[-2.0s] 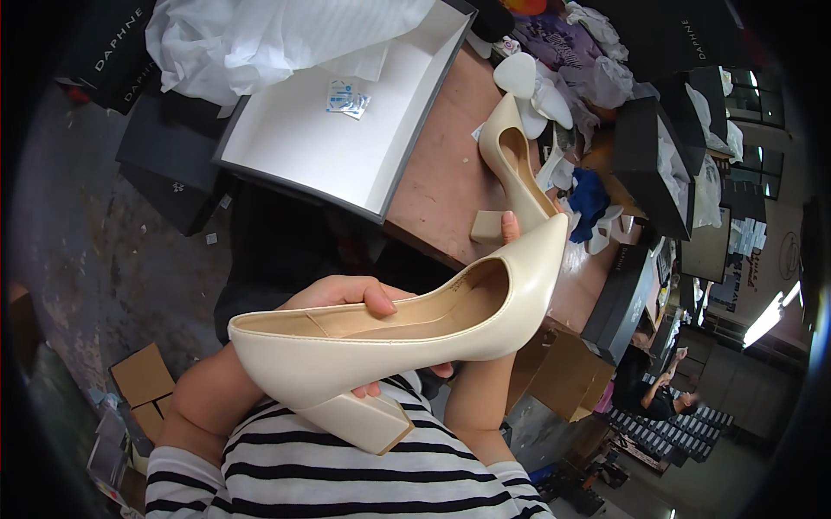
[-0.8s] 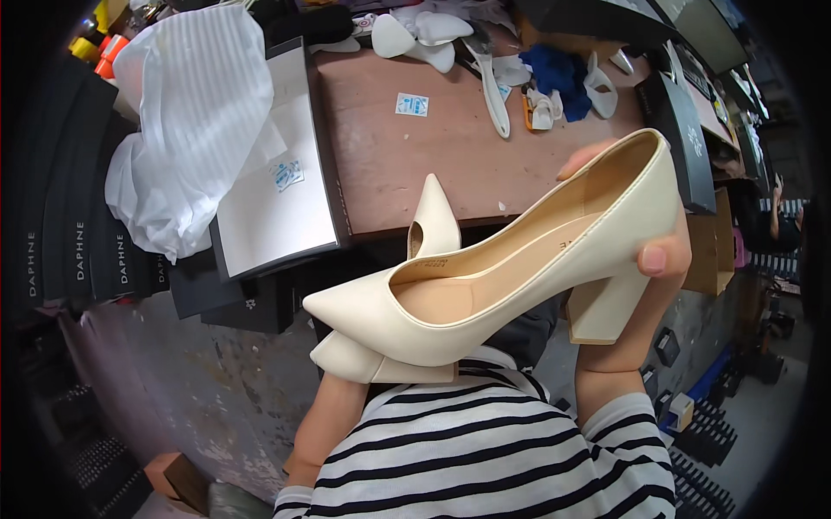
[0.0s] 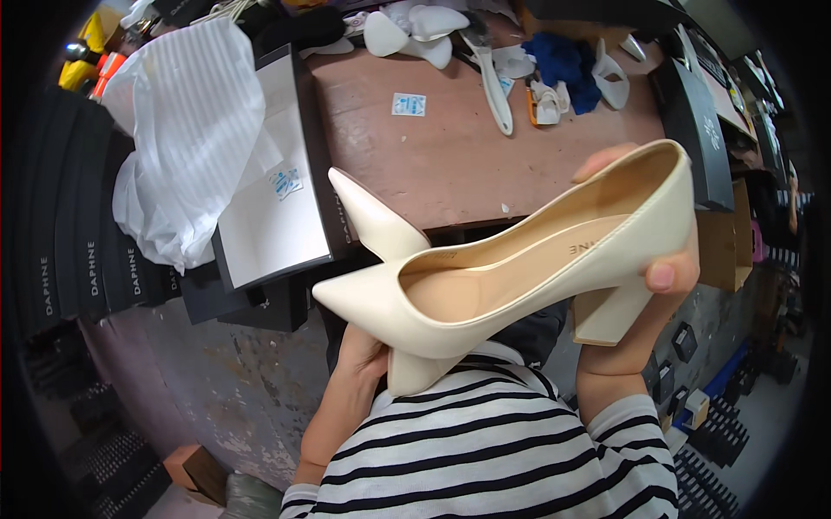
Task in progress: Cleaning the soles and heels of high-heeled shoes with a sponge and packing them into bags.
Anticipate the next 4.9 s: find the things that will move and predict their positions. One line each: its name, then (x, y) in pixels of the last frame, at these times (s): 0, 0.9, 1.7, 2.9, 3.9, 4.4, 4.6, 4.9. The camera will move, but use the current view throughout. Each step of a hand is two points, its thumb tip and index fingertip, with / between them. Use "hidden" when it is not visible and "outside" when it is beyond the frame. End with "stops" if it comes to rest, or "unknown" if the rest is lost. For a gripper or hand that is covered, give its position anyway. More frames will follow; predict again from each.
cream high-heeled shoe: (390, 240) (415, 254) (403, 249) (401, 238) (392, 199) (384, 200) (393, 188) (392, 193)
cream high-heeled shoe: (519, 272) (572, 185) (486, 216) (491, 212) (449, 170) (443, 175) (454, 169) (455, 169)
blue cloth: (567, 67) (567, 67) (567, 67) (567, 67) (567, 67) (567, 67) (566, 53) (621, 73)
left hand: (401, 293)/(411, 275) (353, 268)/(453, 224) (332, 260)/(442, 239) (346, 272)/(425, 219) (387, 227)/(415, 214) (384, 227)/(411, 211) (388, 231)/(414, 214) (394, 231)/(415, 202)
right hand: (660, 267)/(600, 158) (612, 254)/(556, 250) (548, 269)/(477, 273) (553, 272)/(468, 285) (514, 226)/(496, 281) (575, 85)/(580, 80) (580, 70)/(587, 66) (688, 81)/(678, 71)

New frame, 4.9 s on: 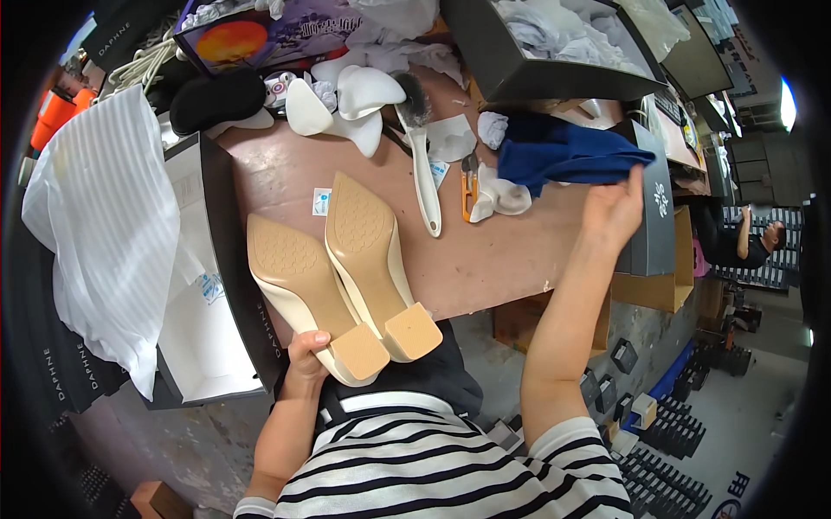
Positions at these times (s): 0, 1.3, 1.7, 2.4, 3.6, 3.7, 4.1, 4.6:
cream high-heeled shoe: (312, 296) (315, 303) (310, 305) (308, 298) (323, 291) (323, 289) (324, 288) (346, 278)
cream high-heeled shoe: (374, 263) (377, 276) (371, 275) (368, 267) (383, 263) (382, 262) (386, 262) (402, 253)
blue cloth: (565, 153) (530, 221) (521, 199) stops
small white wiping cloth: (500, 195) (500, 195) (493, 206) (495, 208) (525, 216) (540, 226) (603, 187) (499, 181)
orange thread snips: (467, 188) (467, 188) (467, 188) (467, 188) (476, 245) (497, 255) (514, 260) (514, 260)
left hand: (317, 339)/(335, 300) (324, 342)/(335, 295) (317, 345)/(334, 304) (308, 338)/(330, 308) (325, 320)/(349, 297) (326, 319)/(351, 295) (331, 317)/(354, 291) (355, 309)/(370, 288)
right hand: (642, 165)/(632, 151) (634, 212)/(632, 193) (516, 209)/(516, 203) (502, 212)/(520, 199) (552, 220)/(560, 220) (567, 213)/(572, 215) (671, 143)/(648, 143) (567, 55)/(524, 65)

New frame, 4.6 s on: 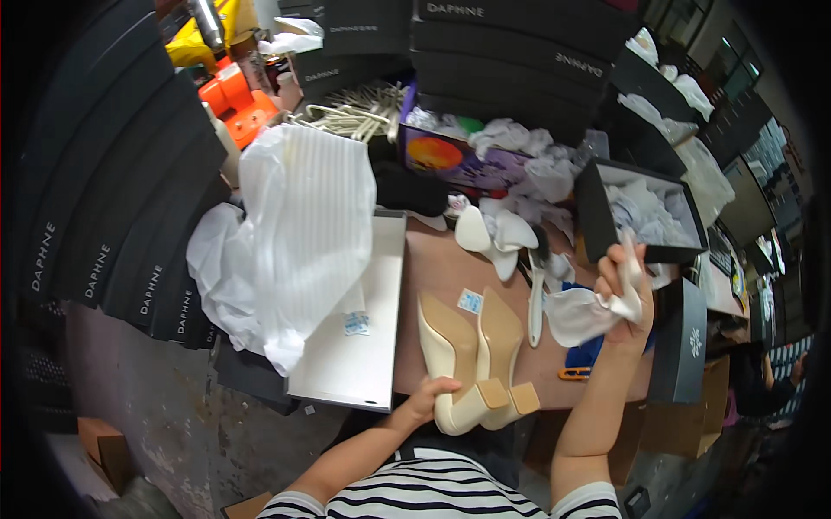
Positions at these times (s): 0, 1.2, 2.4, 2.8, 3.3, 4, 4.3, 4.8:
cream high-heeled shoe: (452, 359) (457, 385) (460, 377) (433, 362) (426, 366) (433, 368) (436, 368) (424, 373)
cream high-heeled shoe: (500, 353) hidden hidden (485, 359) (477, 363) (483, 367) (486, 368) (475, 373)
small white wiping cloth: (591, 309) (348, 184) hidden (574, 408) (548, 425) (560, 432) stops
left hand: (453, 383)/(466, 373) (463, 403)/(475, 390) (462, 394)/(472, 380) (429, 387)/(452, 372) (423, 392)/(437, 371) unknown
right hand: (636, 245)/(616, 250) (275, 185)/(275, 154) (285, 166)/(277, 152) (587, 394)/(592, 360) (539, 434)/(521, 405) stops

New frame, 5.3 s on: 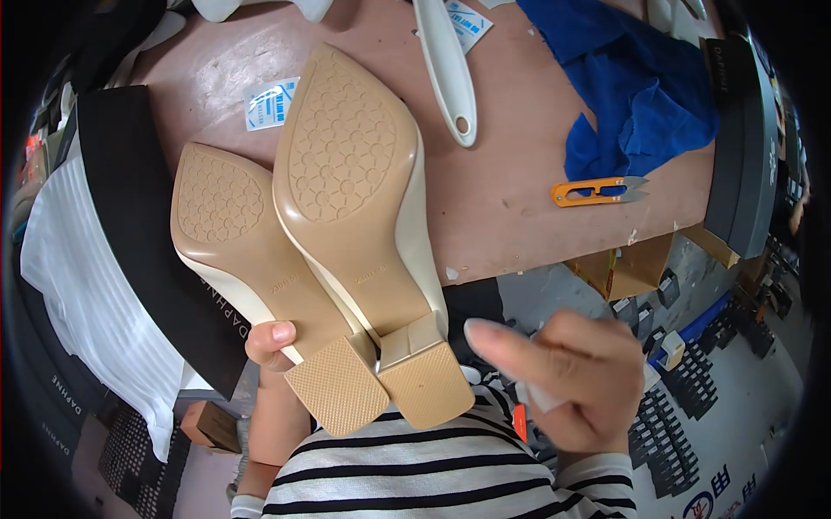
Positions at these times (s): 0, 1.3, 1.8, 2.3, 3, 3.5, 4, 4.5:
cream high-heeled shoe: (266, 279) hidden hidden hidden hidden hidden hidden (270, 321)
cream high-heeled shoe: (361, 234) hidden hidden hidden hidden hidden hidden (401, 305)
small white wiping cloth: (535, 393) (485, 369) (471, 363) (472, 362) (473, 364) (475, 361) (487, 247) (490, 307)
right hand: (532, 386)/(487, 322) (439, 413)/(413, 339) (430, 409)/(402, 370) (432, 411)/(414, 375) (438, 408)/(418, 377) (440, 409)/(416, 374) (443, 250)/(454, 224) (392, 410)/(415, 294)

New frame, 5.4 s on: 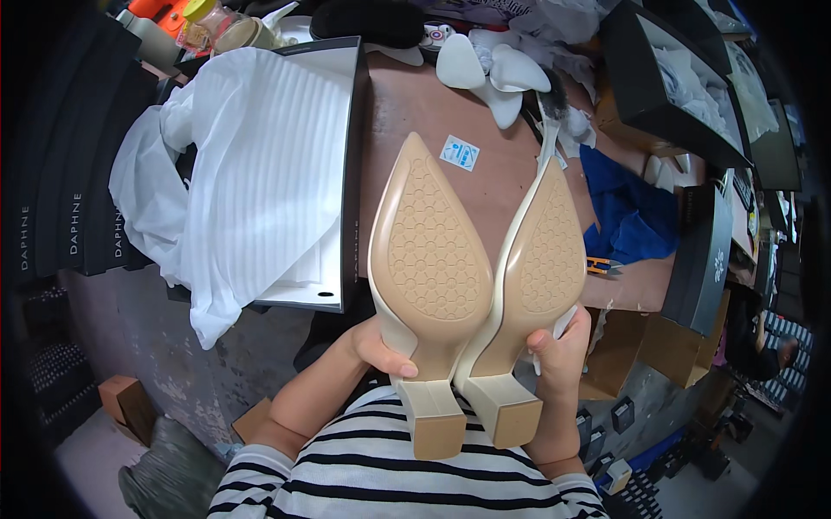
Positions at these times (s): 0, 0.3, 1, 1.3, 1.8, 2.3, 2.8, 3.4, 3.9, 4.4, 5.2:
cream high-heeled shoe: (428, 292) (423, 291) (357, 303) (357, 297) (406, 304) (408, 307) (373, 298) (374, 289) (391, 293) (383, 289) (326, 272)
cream high-heeled shoe: (530, 296) (521, 288) (490, 199) (454, 194) stops
small white wiping cloth: (561, 327) (545, 335) (532, 195) (519, 202) (589, 265) (485, 347) (508, 315) (489, 277) (488, 345) (473, 325) hidden
left hand: (404, 376)/(454, 319) (396, 370)/(451, 294) (357, 401)/(438, 293) (349, 389)/(438, 274) (377, 393)/(479, 292) (372, 395)/(463, 301) (335, 363)/(443, 286) (347, 361)/(442, 288) (363, 373)/(449, 293) (365, 375)/(430, 275) (314, 346)/(381, 240)
right hand: (530, 340)/(529, 285) (554, 302)/(522, 265) (495, 191)/(500, 188) (491, 195)/(509, 183) (621, 248)/(600, 212) (496, 314)/(487, 281) (543, 315)/(540, 299) (540, 286)/(541, 288) (491, 324)/(490, 319) (468, 362)/(469, 346) outside/(587, 4)

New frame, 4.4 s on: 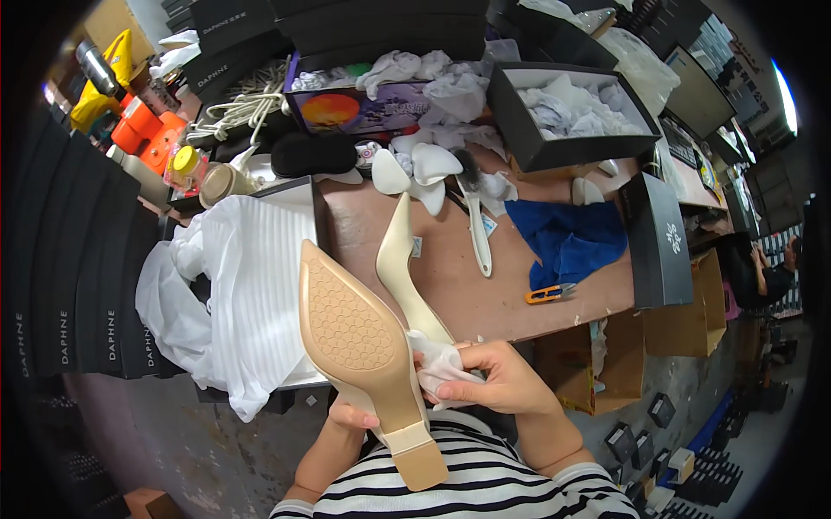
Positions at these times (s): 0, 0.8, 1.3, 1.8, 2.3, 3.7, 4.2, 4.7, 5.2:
cream high-heeled shoe: (367, 357) (325, 352) (305, 337) (319, 338) (336, 344) (329, 315) (330, 319) (325, 323) (323, 322)
small white wiping cloth: (439, 367) hidden hidden (439, 148) stops
black shoebox of crumpled paper: (571, 114) (571, 114) (571, 114) (568, 116) (612, 218) (575, 247) stops
yellow insole: hidden hidden hidden hidden (610, 126) (615, 103) (590, 86) (582, 117) (562, 128)
left hand: (369, 420)/(399, 340) (327, 403)/(358, 324) (306, 383)/(334, 304) (299, 369)/(347, 304) (328, 386)/(372, 317) (326, 361)/(358, 295) (331, 357)/(357, 294) (328, 363)/(352, 298) (325, 362)/(348, 297)
right hand: (437, 391)/(439, 382) (446, 92)/(457, 94) (418, 137)/(420, 132) (581, 162)/(590, 132) (622, 269)/(629, 265) (639, 113)/(637, 111) (619, 109)/(615, 103) (530, 114)/(536, 107) (574, 68)/(579, 70)

